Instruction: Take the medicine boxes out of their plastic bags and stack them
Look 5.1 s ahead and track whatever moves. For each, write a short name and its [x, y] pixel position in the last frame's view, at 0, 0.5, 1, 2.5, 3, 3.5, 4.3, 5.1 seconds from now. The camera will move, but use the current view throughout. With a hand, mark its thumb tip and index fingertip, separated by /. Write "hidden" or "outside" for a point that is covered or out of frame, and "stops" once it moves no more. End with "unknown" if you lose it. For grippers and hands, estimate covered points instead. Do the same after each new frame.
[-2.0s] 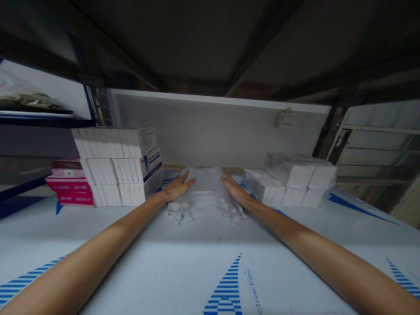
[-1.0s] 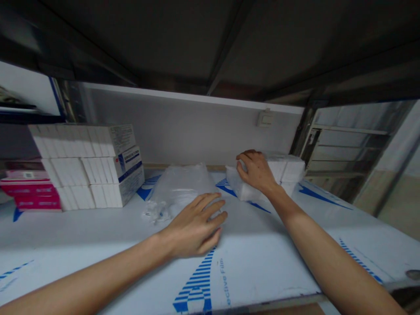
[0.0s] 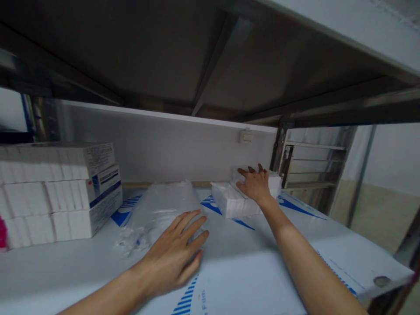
bundle of white medicine boxes: [249, 183] [246, 186] [233, 206] [223, 254] [221, 254] [217, 251] [214, 244] [232, 220]
clear plastic bag: [247, 180] [242, 185] [231, 203] [219, 260] [217, 261] [212, 268] [219, 271] [228, 260]
left hand: [200, 252]/[211, 236] [195, 252]/[211, 236] [198, 249]/[211, 216] [188, 258]/[201, 248] [186, 258]/[185, 270] [192, 249]/[193, 253] [203, 275]/[194, 230] [203, 265]/[193, 229]
right hand: [239, 181]/[239, 170] [239, 180]/[234, 160] [237, 214]/[229, 182] [230, 256]/[218, 229] [239, 248]/[252, 240] [223, 284]/[246, 279] [208, 277]/[191, 224] [245, 223]/[219, 185]

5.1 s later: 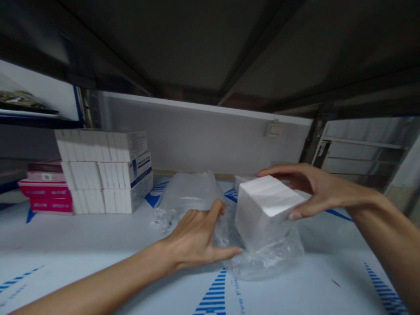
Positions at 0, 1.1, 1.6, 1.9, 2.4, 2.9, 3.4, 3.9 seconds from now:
bundle of white medicine boxes: [266, 213] [188, 163] [135, 194] [43, 255] [47, 237] [51, 231] stops
clear plastic bag: [266, 251] [230, 247] [230, 247] [230, 247] [230, 247] [230, 247] [230, 247] [264, 247]
left hand: [237, 251]/[224, 216] [183, 178]/[181, 142] [111, 218]/[102, 169] outside outside/[1, 234] outside/[23, 219] [124, 252]/[136, 237] [224, 201]/[225, 180]
right hand: [290, 215]/[255, 175] [173, 137]/[183, 130] [96, 161]/[114, 174] outside/[22, 224] outside/[18, 216] outside/[42, 205] [176, 255]/[120, 256] [230, 189]/[229, 188]

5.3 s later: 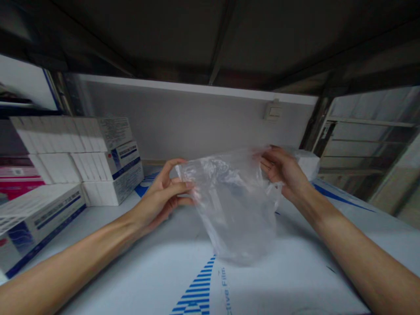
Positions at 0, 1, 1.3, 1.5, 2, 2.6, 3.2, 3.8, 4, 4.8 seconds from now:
clear plastic bag: [235, 203] [199, 180] [204, 189] [199, 189] [181, 189] [189, 176] [184, 179] [184, 190] [185, 187] [188, 184]
bundle of white medicine boxes: [306, 163] [306, 163] [306, 163] [306, 163] [306, 163] [306, 163] [306, 163] [306, 163] [306, 163] [295, 160]
clear plastic bag: [302, 158] [302, 158] [302, 158] [302, 158] [302, 158] [302, 158] [302, 158] [302, 158] [302, 158] [289, 156]
left hand: [194, 186]/[187, 168] [165, 166]/[170, 157] [172, 159]/[174, 159] [168, 155]/[165, 158] [159, 150]/[151, 136] [170, 161]/[162, 150] [174, 161]/[176, 154] [187, 179]/[183, 172] [187, 173]/[183, 168] [260, 224]/[259, 208]
right hand: [263, 151]/[268, 149] [244, 201]/[247, 198] [234, 172]/[232, 179] [226, 146]/[229, 155] [192, 165]/[188, 165] [212, 156]/[219, 151] [197, 162]/[196, 155] [184, 180]/[191, 172] [193, 167]/[193, 162] [285, 160]/[296, 145]

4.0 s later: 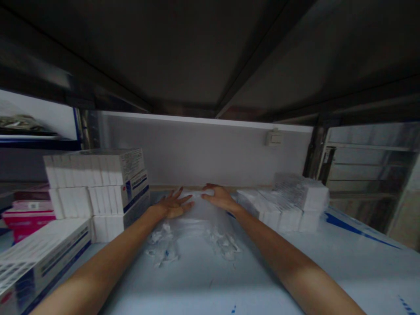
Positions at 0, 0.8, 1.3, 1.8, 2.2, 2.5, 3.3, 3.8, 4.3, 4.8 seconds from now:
bundle of white medicine boxes: [308, 192] [305, 190] [294, 189] [282, 252] [290, 264] [288, 262] [273, 262] [283, 254] [270, 260] [269, 264]
clear plastic bag: [299, 188] [296, 185] [285, 185] [277, 252] [281, 263] [279, 265] [265, 265] [277, 267] [261, 273] [255, 274]
left hand: [196, 202]/[191, 195] [281, 270]/[276, 247] [253, 260]/[266, 227] [258, 282]/[273, 252] [265, 292]/[275, 269] [268, 305]/[271, 301] [264, 295]/[257, 305] [268, 297]/[260, 256] [261, 290]/[246, 259] [258, 300]/[243, 262]
right hand: [202, 195]/[201, 189] [294, 189]/[302, 174] [300, 188]/[296, 170] [303, 252]/[269, 219] [286, 233]/[259, 212] [274, 226]/[259, 213] [267, 276]/[244, 245] [288, 262]/[266, 219] [276, 297]/[242, 239] [269, 296]/[236, 240]

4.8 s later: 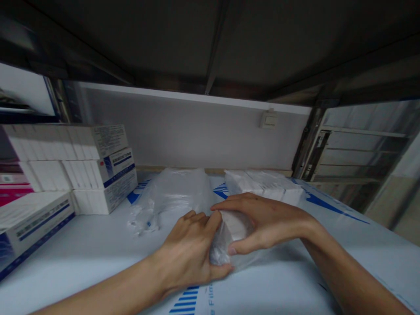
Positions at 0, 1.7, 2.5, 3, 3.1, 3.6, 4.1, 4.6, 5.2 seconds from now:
bundle of white medicine boxes: [31, 226] [31, 226] [31, 226] [31, 226] [31, 226] outside outside outside outside
bundle of white medicine boxes: [238, 232] [264, 168] [41, 240] [9, 256] [13, 254] [25, 248] [19, 248] [37, 237] [37, 237]
clear plastic bag: [230, 242] [244, 231] [224, 233] [224, 233] [224, 233] [224, 233] [224, 233] [224, 233] [236, 216]
left hand: [227, 262]/[218, 231] [240, 261]/[240, 225] [23, 292]/[18, 242] [8, 281]/[8, 233] [1, 275]/[2, 225] outside outside/[11, 224] [155, 262]/[153, 258] [212, 223]/[202, 183]
right hand: [232, 258]/[211, 212] [273, 132]/[251, 145] [38, 202]/[69, 201] [25, 223]/[39, 221] [41, 219]/[53, 217] [52, 218]/[74, 210] [34, 221]/[71, 202] [203, 226]/[181, 214] [212, 185]/[214, 177]

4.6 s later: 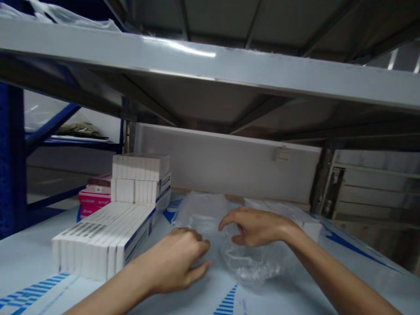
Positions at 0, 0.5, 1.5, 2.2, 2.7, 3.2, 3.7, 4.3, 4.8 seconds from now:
clear plastic bag: [256, 258] [264, 237] [237, 227] [236, 230] [222, 214] [222, 223] [231, 241] [221, 208] [206, 211]
left hand: [207, 263]/[202, 262] [246, 240]/[235, 207] [208, 194]/[205, 189] [229, 242]/[228, 203] [197, 200]/[206, 192] [199, 194]/[198, 193] [211, 201]/[208, 204] [207, 177]/[198, 169] [198, 195]/[197, 181]
right hand: [238, 242]/[220, 231] [244, 210]/[245, 204] [251, 211]/[245, 197] [246, 221]/[239, 195] [252, 255]/[233, 202] [249, 202]/[245, 201] [248, 212]/[245, 189] [237, 188]/[236, 183] [218, 198]/[220, 190]

